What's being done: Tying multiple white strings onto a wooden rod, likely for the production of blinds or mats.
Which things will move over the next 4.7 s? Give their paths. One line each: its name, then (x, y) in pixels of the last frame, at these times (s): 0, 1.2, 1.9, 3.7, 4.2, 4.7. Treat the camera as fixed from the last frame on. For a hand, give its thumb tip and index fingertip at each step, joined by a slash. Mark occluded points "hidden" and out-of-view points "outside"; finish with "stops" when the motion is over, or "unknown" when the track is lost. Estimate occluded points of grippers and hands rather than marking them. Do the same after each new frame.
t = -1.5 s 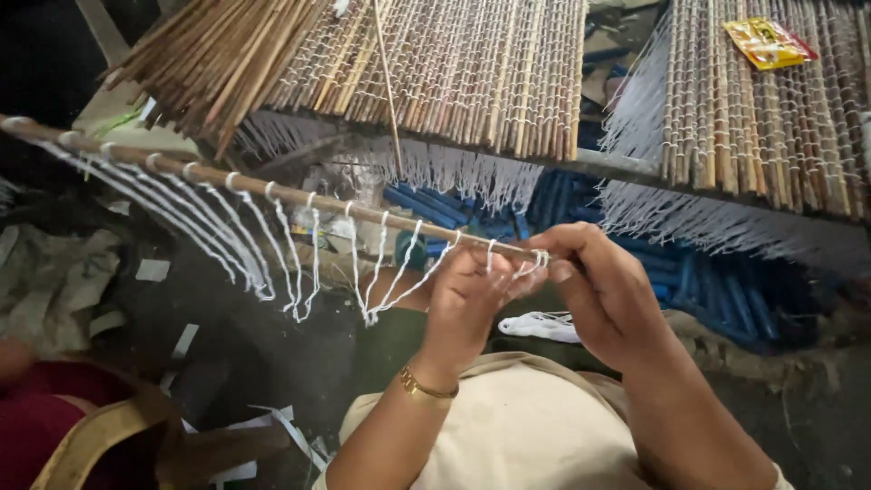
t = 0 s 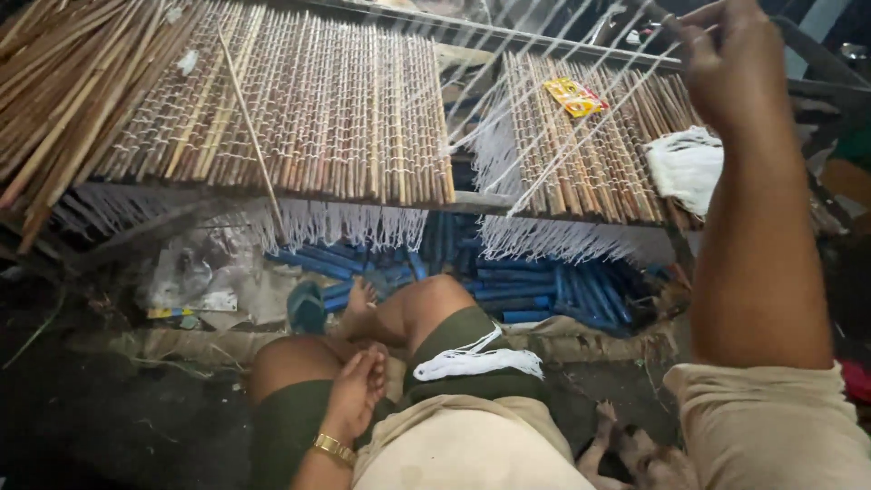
wooden rod with hanging white strings: (653, 12) (463, 126) (446, 128) hidden hidden hidden
thin wooden rod: (250, 129) (250, 129) (250, 129) hidden hidden (551, 332)
bundle of white strings: (476, 362) (476, 362) (475, 353) (465, 361) (456, 360) (400, 380)
left hand: (373, 350)/(380, 358) (377, 349)/(381, 357) (445, 390)/(435, 361) (415, 381)/(420, 358) (424, 373)/(419, 352) (409, 345)/(392, 331)
right hand: (690, 32)/(687, 26) (486, 184)/(481, 169) (425, 172)/(423, 160) unknown

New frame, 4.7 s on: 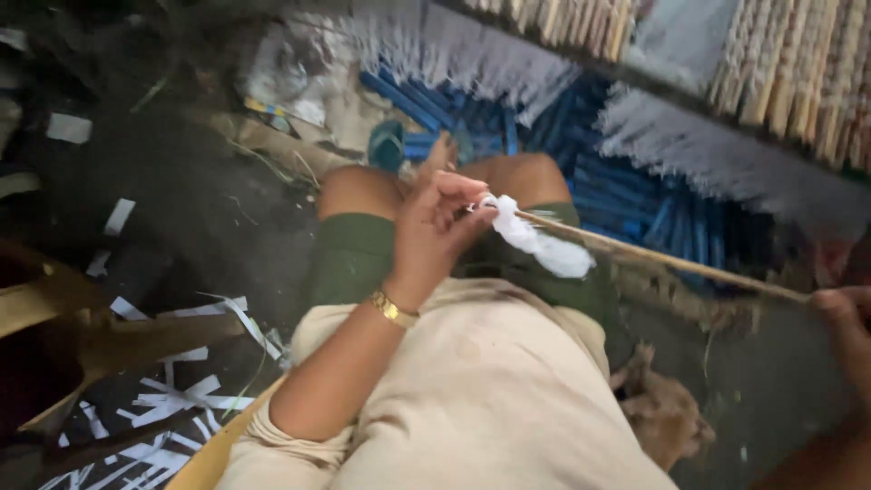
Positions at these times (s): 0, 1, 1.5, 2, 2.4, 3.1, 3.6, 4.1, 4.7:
thin wooden rod: (660, 259) (636, 218) (582, 237) (540, 235) (563, 238) (571, 230) (624, 226) (493, 160) (500, 152)
bundle of white strings: (533, 241) (456, 171) (525, 215) (438, 229) (443, 229) (442, 220) (531, 212) (566, 196) (542, 210)
left hand: (492, 212)/(479, 190) (418, 158)/(443, 142) (530, 216)/(544, 196) (366, 159)/(332, 104) (360, 164)/(308, 108) (356, 168)/(387, 159) (462, 191)/(487, 211) (504, 177)/(504, 134) (434, 153)/(464, 160)
right hand: (825, 295)/(818, 309) (738, 252)/(740, 256) (613, 265)/(604, 267) (581, 254)/(578, 247) (587, 253)/(586, 244) (584, 241)/(577, 234) (526, 227)/(522, 188) (592, 171)/(572, 162) (598, 187)/(591, 186)

